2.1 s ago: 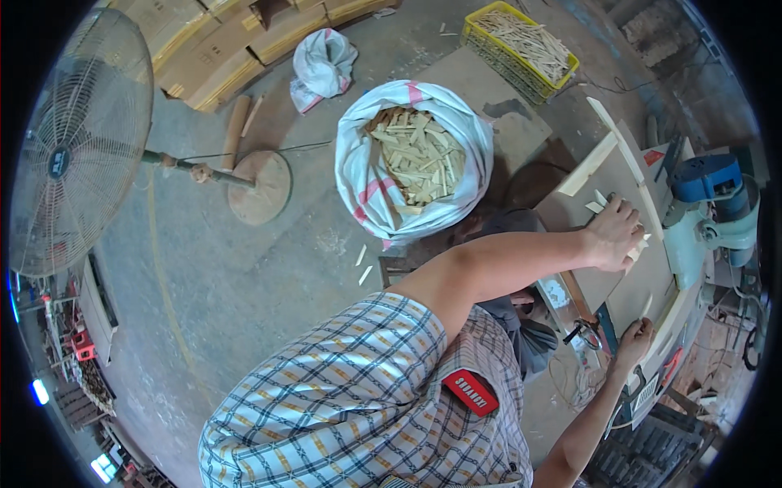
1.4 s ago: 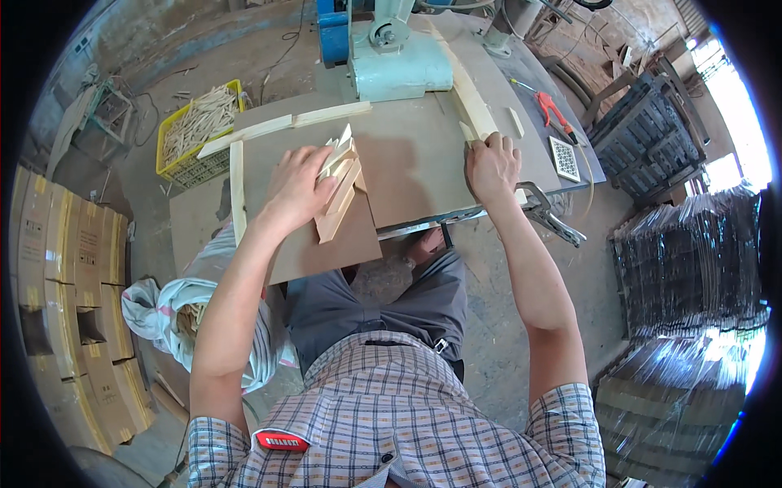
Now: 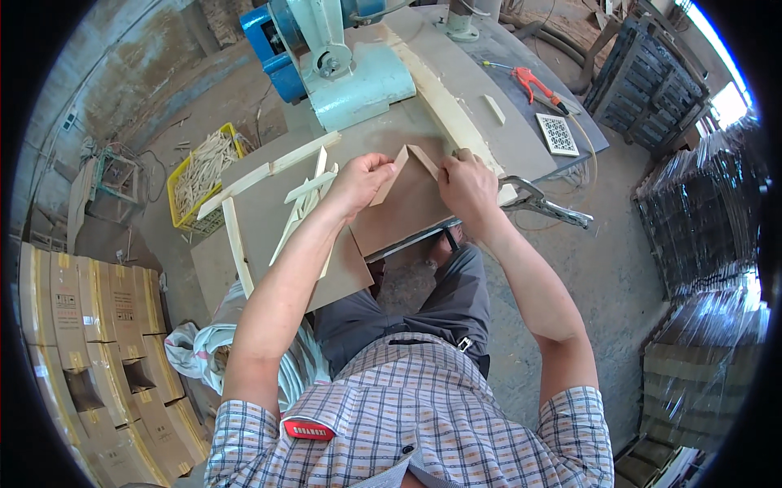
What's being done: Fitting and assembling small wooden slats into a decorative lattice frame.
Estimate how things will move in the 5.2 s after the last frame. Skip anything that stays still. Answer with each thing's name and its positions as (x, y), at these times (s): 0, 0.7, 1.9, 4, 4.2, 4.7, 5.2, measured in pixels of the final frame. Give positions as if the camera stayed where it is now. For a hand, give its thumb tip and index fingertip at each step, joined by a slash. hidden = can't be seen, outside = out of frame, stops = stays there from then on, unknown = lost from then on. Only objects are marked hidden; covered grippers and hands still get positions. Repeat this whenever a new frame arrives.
small mitred wooden slat: (425, 161) (425, 133) (417, 103) hidden hidden hidden hidden
small mitred wooden slat: hidden hidden hidden (341, 160) (354, 157) (429, 145) (421, 103)
left hand: (392, 165)/(394, 166) (392, 172)/(390, 176) (390, 159)/(388, 164) (334, 167)/(329, 158) (350, 155)/(349, 152) (355, 171)/(346, 156) (341, 172)/(337, 166)
right hand: (445, 174)/(445, 170) (446, 150)/(447, 149) (409, 160)/(415, 151) (442, 138)/(444, 138) (424, 125)/(426, 122) (439, 162)/(438, 156) (422, 120)/(429, 115)

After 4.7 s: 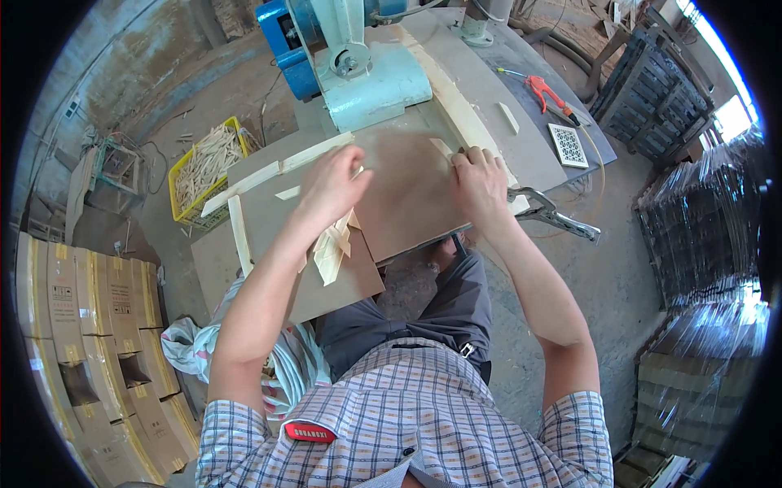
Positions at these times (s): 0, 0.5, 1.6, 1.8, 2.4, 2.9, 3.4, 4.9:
small mitred wooden slat: (444, 151) (437, 108) hidden hidden hidden hidden hidden hidden
small mitred wooden slat: hidden (360, 167) (459, 145) (441, 117) hidden hidden hidden hidden
small mitred wooden slat: hidden hidden (355, 192) (357, 178) (404, 157) (438, 112) hidden hidden
small mitred wooden slat: (340, 239) (340, 239) (340, 239) (340, 239) (340, 239) (366, 195) (395, 184) hidden
left hand: (368, 174)/(359, 158) (353, 174)/(349, 168) (363, 197)/(354, 190) (364, 177)/(356, 174) (385, 156)/(378, 152) (349, 209)/(356, 196) (385, 188)/(391, 173) (370, 196)/(355, 174)
right hand: (453, 168)/(452, 163) (436, 125)/(443, 120) (464, 163)/(470, 162) (449, 134)/(455, 134) (420, 182)/(422, 174) (451, 130)/(452, 130) (416, 200)/(415, 182) (454, 176)/(455, 169)

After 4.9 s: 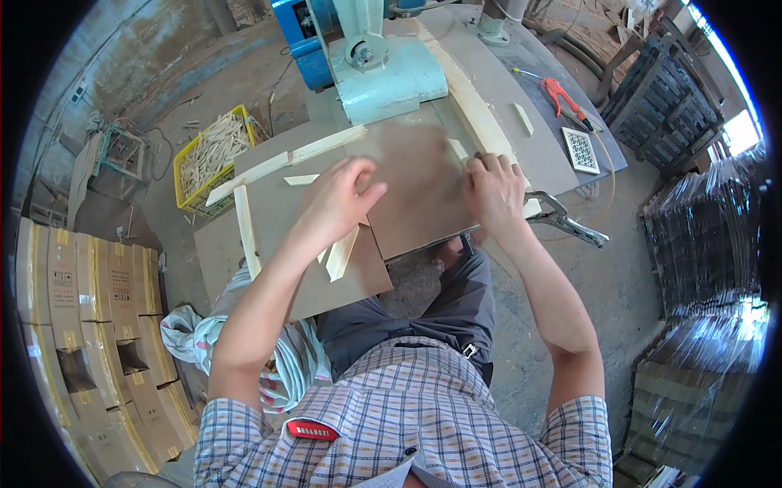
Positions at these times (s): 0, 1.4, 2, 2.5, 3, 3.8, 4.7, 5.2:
bunch of wooden slats: (341, 248) (349, 220) (398, 196) (393, 203) (387, 209) stops
small mitred wooden slat: hidden (438, 163) (472, 141) (451, 106) hidden hidden hidden hidden
small mitred wooden slat: hidden (366, 192) (411, 172) (416, 170) (476, 150) hidden hidden hidden
small mitred wooden slat: (304, 179) (304, 179) (304, 179) (304, 179) (334, 177) hidden (469, 138) (447, 106)
small mitred wooden slat: hidden hidden hidden hidden (348, 195) hidden (355, 166) (395, 165)
left hand: (381, 192)/(367, 168) (357, 235)/(349, 193) (401, 189)/(394, 172) (397, 170)/(398, 170) (328, 182)/(338, 164) (400, 187)/(406, 167) (353, 180)/(349, 172) (384, 175)/(387, 158)
right hand: (467, 175)/(468, 168) (456, 176)/(457, 173) (478, 165)/(480, 162) (441, 154)/(440, 147) (483, 177)/(485, 173) (411, 193)/(408, 180) (477, 162)/(479, 160) (435, 156)/(431, 142)

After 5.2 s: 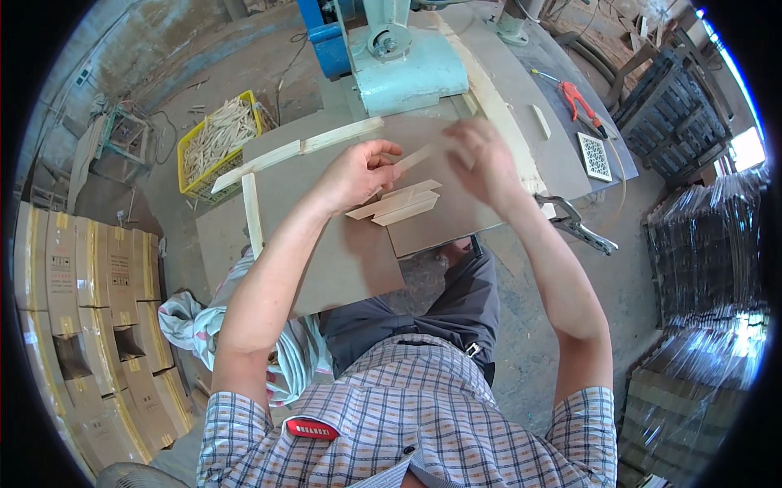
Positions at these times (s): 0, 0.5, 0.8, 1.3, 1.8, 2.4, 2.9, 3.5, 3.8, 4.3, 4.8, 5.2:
bunch of wooden slats: (401, 204) (401, 204) (401, 204) (401, 204) (415, 197) (423, 187) (421, 197) (434, 187) (430, 189) hidden hidden hidden
small mitred wooden slat: (412, 160) (488, 147) (472, 107) hidden hidden hidden hidden hidden hidden hidden hidden hidden
small mitred wooden slat: (379, 180) (382, 177) (379, 167) (413, 150) (484, 133) hidden hidden hidden hidden hidden hidden hidden
small mitred wooden slat: (411, 190) (411, 190) (411, 190) (416, 188) (421, 186) (428, 177) (438, 178) (474, 107) (470, 102) hidden hidden hidden
small mitred wooden slat: hidden hidden hidden hidden hidden hidden (424, 194) (437, 183) (435, 185) (447, 175) (478, 118) (469, 102)
small mitred wooden slat: hidden hidden hidden hidden hidden hidden (416, 201) (428, 190) (428, 193) (427, 197) (424, 190) (425, 190)
left hand: (401, 170)/(403, 152) (374, 188)/(367, 173) (368, 183)/(366, 173) (427, 166)/(425, 168) (399, 214)/(400, 186) (398, 192)/(407, 182) (384, 196)/(396, 188) (396, 184)/(412, 177) (396, 186)/(411, 177) (405, 194)/(407, 184) (406, 195)/(404, 179) (373, 185)/(378, 172)
right hand: (453, 153)/(450, 139) (492, 168)/(495, 165) (482, 129)/(481, 128) (430, 188)/(438, 175) (493, 154)/(496, 153) (450, 190)/(446, 181) (460, 194)/(463, 190) (481, 130)/(484, 131) (461, 187)/(459, 179) (469, 189)/(472, 182) (486, 140)/(489, 141) (447, 163)/(448, 153)

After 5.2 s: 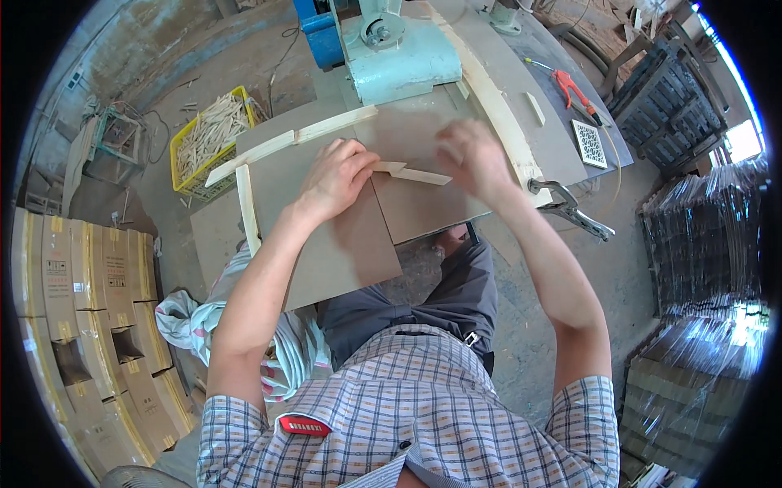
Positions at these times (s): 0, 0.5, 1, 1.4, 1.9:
small mitred wooden slat: (420, 177) (448, 152) (485, 143) (463, 89) hidden
small mitred wooden slat: (386, 166) (383, 153) (395, 165) (402, 165) (441, 147)
left hand: (368, 173)/(373, 161) (384, 167)/(370, 162) (395, 158)/(387, 162) (398, 156)/(393, 163) (417, 156)/(409, 162)
right hand: (442, 150)/(443, 140) (464, 159)/(465, 155) (485, 150)/(491, 149) (466, 105)/(472, 103) (450, 176)/(454, 166)

